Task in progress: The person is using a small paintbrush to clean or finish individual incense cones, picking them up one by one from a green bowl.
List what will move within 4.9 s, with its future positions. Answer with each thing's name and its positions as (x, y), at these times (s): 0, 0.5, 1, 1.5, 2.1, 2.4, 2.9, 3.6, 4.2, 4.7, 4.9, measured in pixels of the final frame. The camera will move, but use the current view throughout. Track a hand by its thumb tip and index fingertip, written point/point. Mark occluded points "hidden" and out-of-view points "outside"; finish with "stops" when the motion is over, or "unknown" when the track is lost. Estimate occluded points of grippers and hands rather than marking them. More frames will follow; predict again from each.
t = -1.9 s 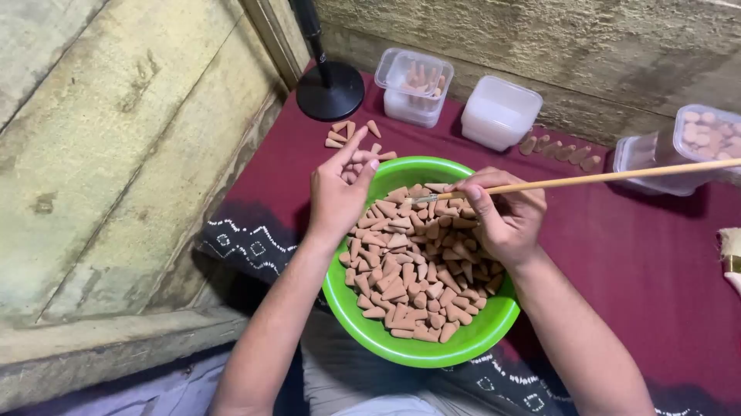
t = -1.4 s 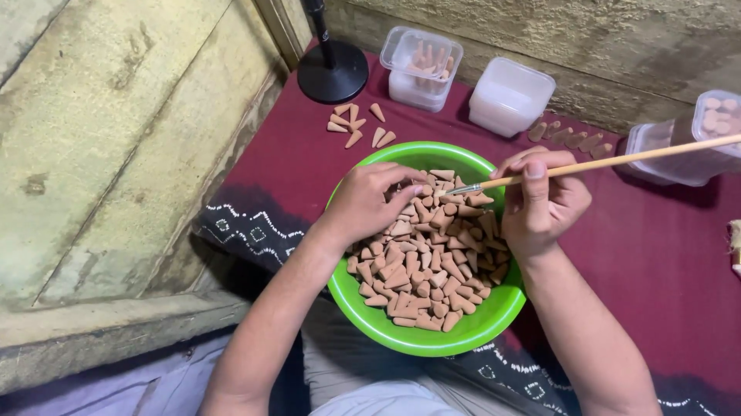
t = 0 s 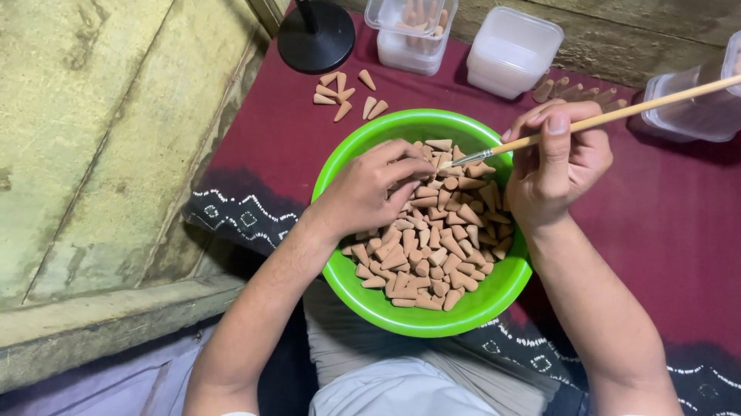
thin wooden paintbrush: (602, 119) (607, 121) (631, 115) (612, 328) (540, 326) (538, 324) (544, 320) (546, 316) stops
left hand: (417, 186)/(435, 170) (424, 207)/(434, 200) (416, 244)/(426, 245) (381, 197)/(391, 191) (380, 187)/(376, 169) (375, 190)/(377, 174) (376, 187)/(373, 168) (377, 188)/(375, 170) (381, 192)/(376, 170) (371, 185)/(371, 170) (365, 187)/(372, 170)
right hand: (554, 116)/(537, 127) (552, 118)/(534, 131) (551, 115)/(527, 125) (555, 250)/(541, 241) (519, 295)/(501, 255) (521, 298)/(504, 258) (522, 289)/(510, 254) (522, 283)/(510, 251) (522, 278)/(508, 249) (520, 277)/(509, 248) (513, 272)/(508, 251)

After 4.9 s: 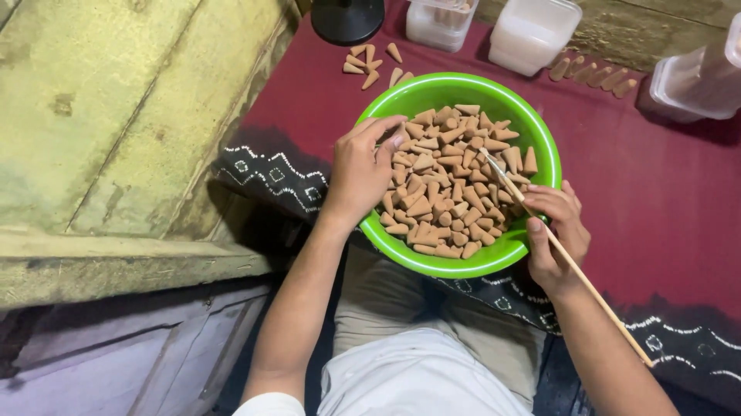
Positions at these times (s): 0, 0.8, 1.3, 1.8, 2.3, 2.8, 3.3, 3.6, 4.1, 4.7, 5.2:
thin wooden paintbrush: (563, 253) (567, 93) (549, 141) (546, 132) (549, 131) (550, 139) (556, 136) (556, 142) (559, 143) (558, 149) (558, 141)
tan incense cone: hidden (404, 107) (410, 109) (410, 110) (411, 119) (415, 125) stops
left hand: (398, 135)/(406, 119) (404, 119)/(407, 92) (414, 119)/(411, 95) (406, 115)/(411, 95) (416, 128)/(415, 101) (421, 140)/(420, 102) stops
right hand: (533, 217)/(528, 201) (477, 105)/(475, 96) (457, 148)/(472, 137) (485, 123)/(491, 125) (488, 115)/(494, 122) (486, 122)/(488, 128) (490, 113)/(497, 123) (485, 123)/(494, 134) (493, 116)/(495, 129) (478, 130)/(485, 142) (487, 118)/(489, 129)

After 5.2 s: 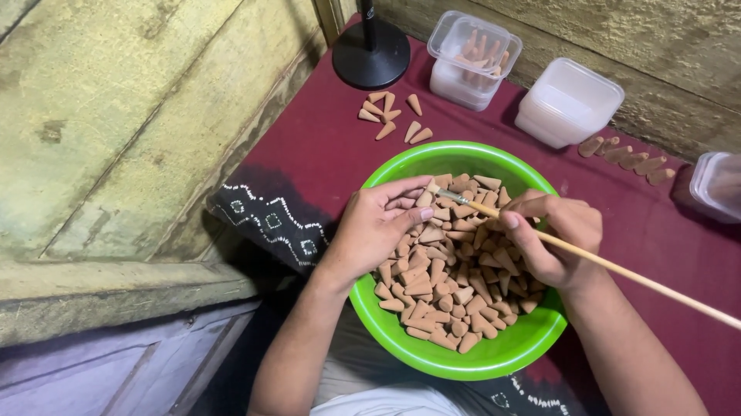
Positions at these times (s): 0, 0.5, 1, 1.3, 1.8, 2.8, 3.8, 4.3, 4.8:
thin wooden paintbrush: (586, 254) (586, 248) (587, 251) (585, 265) (587, 257) (585, 250) (596, 247) (596, 242) (592, 240)
left hand: (432, 215)/(431, 177) (433, 214)/(432, 177) (435, 215)/(432, 178) (432, 214)/(431, 176) (427, 211)/(428, 168) (415, 196)/(428, 161) (426, 208)/(439, 175) stops
right hand: (507, 210)/(508, 220) (510, 204)/(510, 212) (510, 204)/(513, 215) (498, 220)/(505, 237) (508, 214)/(507, 230) (502, 205)/(495, 211) (522, 204)/(506, 221) (528, 205)/(510, 208) (520, 205)/(503, 207)

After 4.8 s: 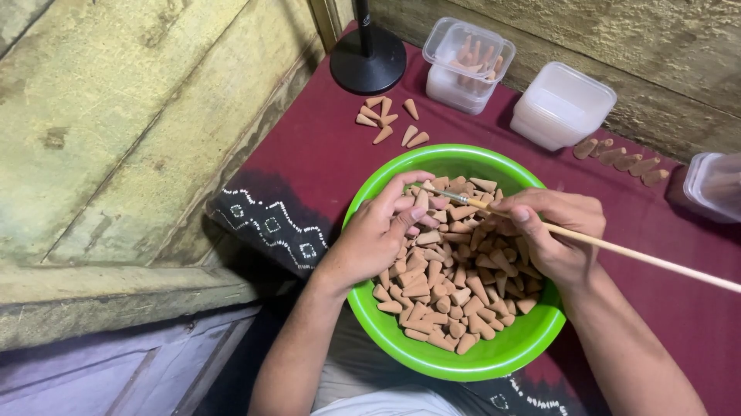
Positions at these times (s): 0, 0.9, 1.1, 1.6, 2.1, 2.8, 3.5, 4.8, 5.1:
thin wooden paintbrush: (586, 239) (593, 235) (592, 235) (592, 239) (598, 239) (600, 239) (611, 243) (622, 250) (628, 247)
tan incense cone: (421, 199) (425, 200) (423, 199) (422, 198) (422, 200) (424, 205) (426, 206) (430, 208) (431, 212)
left hand: (419, 211)/(437, 178) (427, 215)/(434, 181) (427, 216)/(434, 182) (425, 214)/(433, 175) (427, 215)/(436, 184) (419, 207)/(432, 181) (420, 210)/(433, 187) (431, 212)/(436, 192) (436, 219)/(436, 199)
right hand: (514, 206)/(499, 208) (527, 209)/(505, 214) (523, 203)/(505, 205) (515, 214)/(498, 213) (528, 215)/(504, 219) (530, 207)/(499, 228) (538, 209)/(503, 225) (549, 221)/(509, 230) (561, 219)/(510, 231)

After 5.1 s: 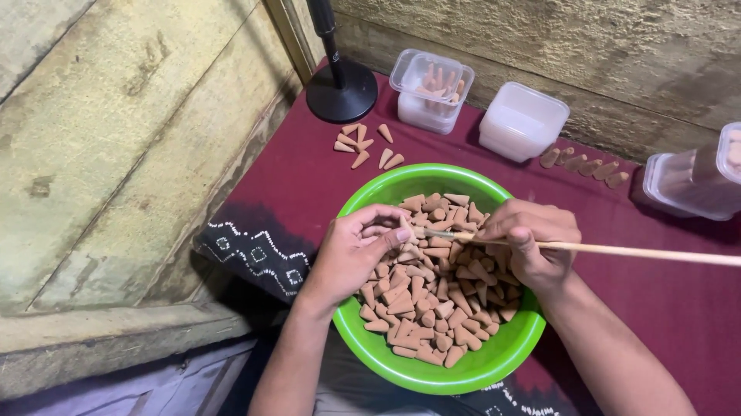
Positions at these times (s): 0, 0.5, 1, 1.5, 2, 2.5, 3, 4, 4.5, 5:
thin wooden paintbrush: (585, 247) (584, 248) (592, 245) (585, 243) (584, 234) (582, 244) (601, 239) (591, 245) stops
left hand: (411, 235)/(411, 216) (408, 231)/(412, 215) (402, 230)/(409, 203) (401, 228)/(409, 205) (402, 232)/(411, 211) (405, 234)/(409, 212) (406, 232)/(413, 212) (413, 233)/(416, 211) (408, 230)/(413, 201) (405, 228)/(409, 194)
right hand: (521, 226)/(480, 241) (510, 236)/(471, 236) (494, 221)/(471, 239) (507, 220)/(477, 238) (501, 223)/(480, 252) (503, 226)/(471, 236) (520, 226)/(479, 238) (509, 231)/(469, 232) (522, 228)/(481, 232) (519, 226)/(480, 232)

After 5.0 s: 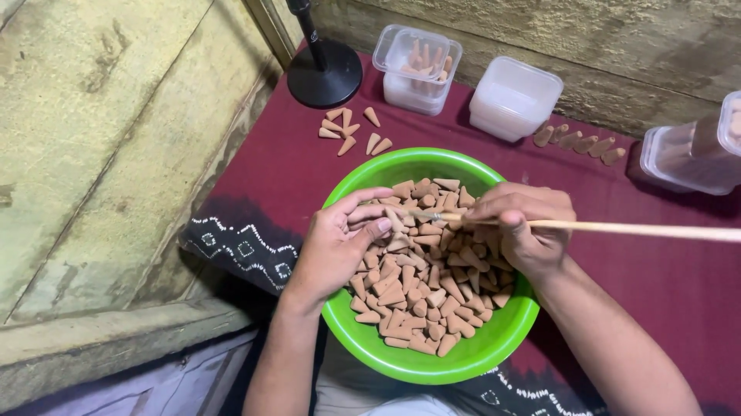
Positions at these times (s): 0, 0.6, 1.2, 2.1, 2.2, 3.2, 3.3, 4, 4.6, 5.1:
thin wooden paintbrush: (579, 226) (570, 225) (572, 227) (560, 221) (561, 215) (553, 222) (544, 226) (560, 234) (565, 221) (564, 218)
left hand: (391, 220)/(393, 185) (397, 221)/(401, 199) (401, 222)/(402, 202) (403, 231)/(398, 221) (405, 233)/(398, 221) (387, 218)/(395, 194) (388, 216)/(394, 186) (384, 217)/(388, 185) (386, 218)/(395, 191) (392, 219)/(400, 201)
right hand: (507, 215)/(468, 221) (502, 221)/(461, 219) (500, 216)/(462, 222) (496, 218)/(465, 220) (518, 211)/(485, 220) (516, 216)/(481, 220) (493, 217)/(453, 216) (483, 214)/(449, 222) (482, 207)/(461, 233) (481, 195)/(456, 223)

